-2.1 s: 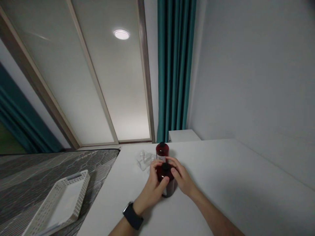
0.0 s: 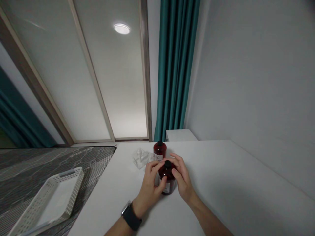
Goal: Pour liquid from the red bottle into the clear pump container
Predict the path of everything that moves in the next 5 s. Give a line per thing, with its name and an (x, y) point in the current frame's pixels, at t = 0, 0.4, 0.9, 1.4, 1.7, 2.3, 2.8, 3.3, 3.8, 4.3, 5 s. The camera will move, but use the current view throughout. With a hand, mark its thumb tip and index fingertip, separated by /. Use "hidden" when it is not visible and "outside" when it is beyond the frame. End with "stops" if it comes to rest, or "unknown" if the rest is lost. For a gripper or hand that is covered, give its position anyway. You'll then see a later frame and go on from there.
small black bottle cap: (168, 164) (168, 163) (168, 163) (168, 163) (168, 163) (180, 153) (186, 155) (188, 161) (190, 163) stops
right hand: (173, 167)/(170, 155) (173, 167)/(170, 155) (172, 167)/(170, 155) (170, 168)/(168, 158) (168, 166)/(169, 159) (180, 155)/(182, 153) (185, 158)/(187, 156) (187, 162)/(184, 157) (190, 164)/(186, 155) (180, 166)/(175, 159) (169, 182)/(173, 156)

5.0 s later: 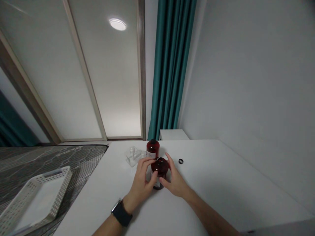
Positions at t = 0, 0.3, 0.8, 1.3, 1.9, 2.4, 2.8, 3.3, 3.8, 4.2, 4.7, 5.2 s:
dark red bottle with white label: (159, 172) (165, 163) (167, 156) stops
clear square pump container: (142, 155) (142, 155) (142, 155) (141, 160) (144, 162) (151, 176) (151, 175) (152, 173) (154, 176) stops
white pump head with tube: hidden hidden hidden (135, 158) (142, 157) (149, 165) (148, 163) (149, 164) (154, 166) stops
left hand: (154, 171)/(156, 162) (154, 170)/(156, 163) (154, 170)/(157, 164) (138, 159)/(137, 151) (147, 163)/(146, 157) (151, 166)/(152, 164) (150, 164)/(149, 163) (152, 167)/(150, 164) (153, 175)/(153, 166) stops
right hand: (160, 178)/(165, 153) (165, 167)/(172, 148) (168, 160)/(175, 146) (178, 158)/(179, 148) (160, 160)/(156, 157) (157, 166)/(156, 156) (148, 179)/(153, 155) (152, 176)/(154, 155) (156, 167)/(156, 156) stops

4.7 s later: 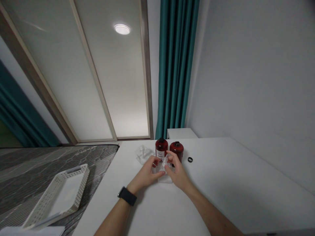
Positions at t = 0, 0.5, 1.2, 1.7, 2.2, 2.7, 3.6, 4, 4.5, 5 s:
white pump head with tube: (165, 163) (165, 163) (164, 163) (165, 162) (165, 162) (172, 158) (173, 157) (176, 156) (188, 154) (196, 154)
right hand: (166, 165)/(166, 152) (165, 165)/(165, 152) (164, 166)/(166, 151) (164, 167)/(166, 152) (163, 167)/(164, 152) (172, 160)/(174, 149) (175, 158)/(179, 148) (175, 158)/(180, 148) (184, 156)/(193, 145) (190, 150)/(190, 142)

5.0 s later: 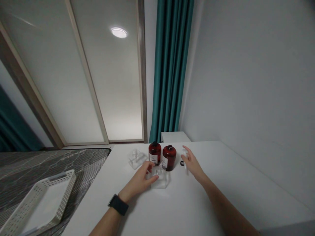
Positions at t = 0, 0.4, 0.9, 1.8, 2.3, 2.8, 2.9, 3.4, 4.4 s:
dark red bottle with white label: (169, 158) (169, 158) (169, 158) (169, 158) (169, 158) (170, 161) (172, 163) (173, 164) (173, 166)
left hand: (156, 176)/(155, 168) (157, 175)/(156, 168) (157, 176)/(156, 168) (157, 176)/(156, 167) (158, 181)/(156, 169) stops
right hand: (183, 153)/(183, 146) (185, 160)/(184, 153) (185, 159)/(184, 153) (181, 159)/(179, 153) (166, 159)/(173, 146) (167, 165)/(171, 154) (169, 166)/(172, 154) (171, 165)/(174, 152) (175, 163)/(174, 152)

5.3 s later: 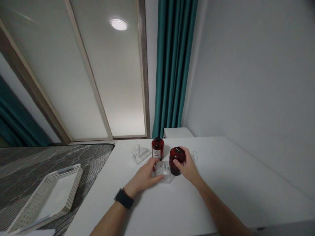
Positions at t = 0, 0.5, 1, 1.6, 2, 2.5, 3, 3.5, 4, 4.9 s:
clear square pump container: (163, 172) (163, 172) (163, 172) (159, 166) (156, 162) (155, 164) (158, 164) (158, 165) (160, 166) (161, 168)
left hand: (162, 176)/(162, 162) (162, 176)/(162, 162) (165, 181)/(162, 160) (159, 168)/(155, 153) (158, 165)/(151, 150) (159, 168)/(154, 154) (161, 170)/(157, 155) (160, 171)/(157, 156) (162, 173)/(159, 158) (163, 174)/(159, 158)
right hand: (175, 159)/(178, 147) (173, 160)/(179, 147) (172, 160)/(181, 146) (171, 162)/(179, 147) (173, 162)/(179, 147) (171, 164)/(174, 148) (173, 164)/(171, 151) (173, 164)/(174, 149) (173, 165)/(172, 151) (176, 165)/(169, 153)

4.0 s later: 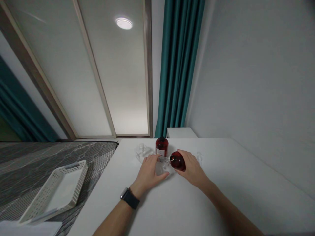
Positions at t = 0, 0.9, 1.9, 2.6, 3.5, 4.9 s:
dark red bottle with white label: (178, 161) (178, 162) (177, 160) (177, 159) (175, 157) (175, 155)
right hand: (177, 166)/(176, 152) (180, 165)/(173, 153) (181, 163)/(173, 152) (179, 162)/(172, 151) (179, 159)/(170, 148) (179, 159)/(168, 147)

